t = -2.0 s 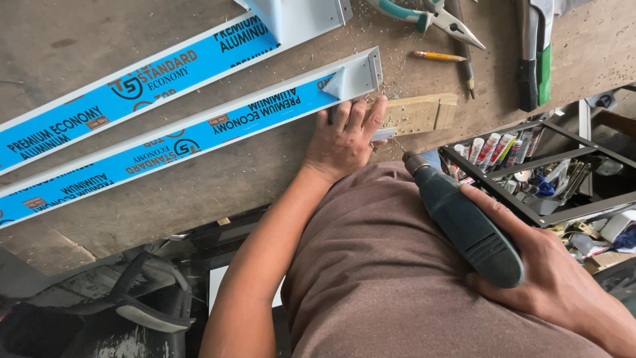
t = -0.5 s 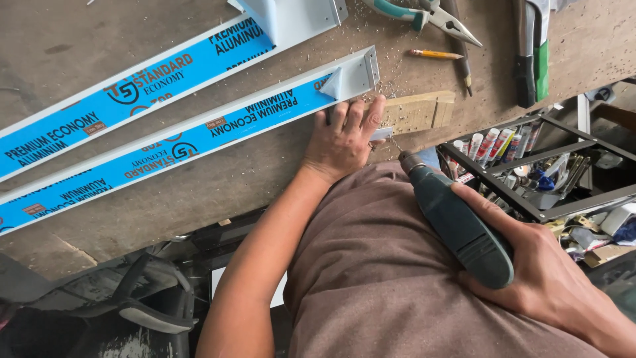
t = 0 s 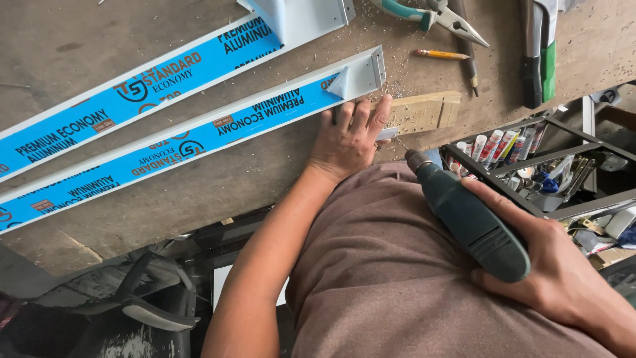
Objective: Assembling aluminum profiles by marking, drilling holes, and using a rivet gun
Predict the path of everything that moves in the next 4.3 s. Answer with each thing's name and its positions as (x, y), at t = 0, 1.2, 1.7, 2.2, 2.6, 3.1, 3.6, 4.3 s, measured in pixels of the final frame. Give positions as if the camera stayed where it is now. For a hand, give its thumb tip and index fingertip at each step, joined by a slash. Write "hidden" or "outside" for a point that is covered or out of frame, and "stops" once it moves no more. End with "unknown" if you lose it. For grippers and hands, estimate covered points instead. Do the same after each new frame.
dark teal electric drill: (469, 219) (465, 217) (463, 215) (460, 215) (461, 215) (471, 205) (463, 214) (501, 210)
left hand: (390, 134)/(388, 96) (376, 126)/(389, 94) (386, 131)/(389, 94) (376, 129)/(389, 94) (373, 129)/(389, 94) (373, 128)/(390, 94) (375, 130)/(391, 95) (385, 141)/(386, 92)
right hand: (480, 278)/(464, 179) (482, 278)/(460, 179) (481, 277)/(459, 177) (477, 278)/(457, 179) (478, 276)/(455, 177) (488, 269)/(464, 169) (493, 269)/(450, 183) (512, 278)/(500, 180)

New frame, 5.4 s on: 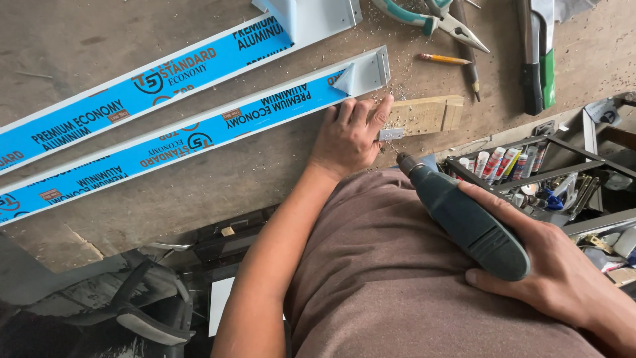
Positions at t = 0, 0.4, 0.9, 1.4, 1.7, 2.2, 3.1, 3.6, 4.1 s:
dark teal electric drill: (467, 219) (463, 218) (462, 218) (451, 219) (444, 223) (439, 220) (437, 218) stops
right hand: (470, 280)/(459, 182) (466, 280)/(457, 183) (467, 279)/(457, 182) (455, 279)/(448, 183) (458, 283)/(439, 182) (458, 280)/(432, 176) (455, 278)/(428, 177) (453, 274)/(429, 175) (454, 272)/(428, 176)

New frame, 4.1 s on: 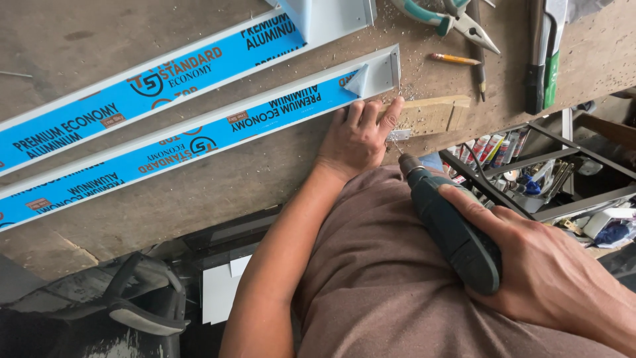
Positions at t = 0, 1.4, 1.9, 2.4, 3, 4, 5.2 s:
dark teal electric drill: (451, 225) (458, 217) (482, 214) (519, 243) outside outside outside
rivet gun with green handle: (545, 50) (545, 50) (545, 50) (545, 50) (545, 50) (559, 54) (249, 294)
left hand: (378, 132)/(400, 98) (377, 135)/(400, 98) (379, 135)/(402, 98) (382, 136)/(405, 97) (401, 131)/(413, 89) (463, 191)/(445, 130) (272, 312)/(268, 297)
right hand: (469, 280)/(443, 185) (493, 268)/(445, 184) (504, 266)/(466, 173) (523, 284)/(503, 192) outside (526, 108)/(556, 58) outside

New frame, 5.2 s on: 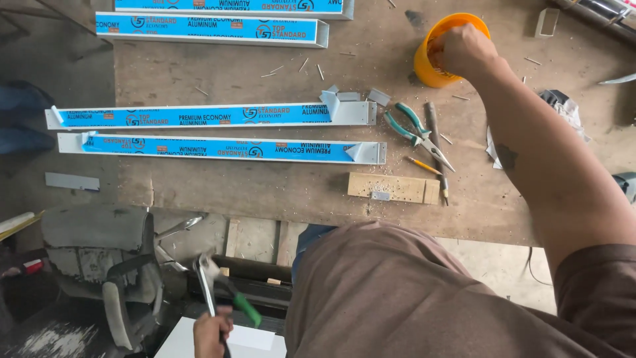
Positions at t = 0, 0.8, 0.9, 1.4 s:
rivet gun with green handle: (217, 296) (348, 222) (342, 224) (340, 233)
small blind rivet: hidden hidden (369, 172) (347, 205)
left hand: (224, 321)/(229, 309) (304, 288)/(328, 282) (300, 291)/(322, 285) (297, 299)/(317, 295)
right hand: (440, 53)/(431, 54) (410, 157)/(396, 141) (395, 184)/(379, 164) (374, 194)/(348, 194)

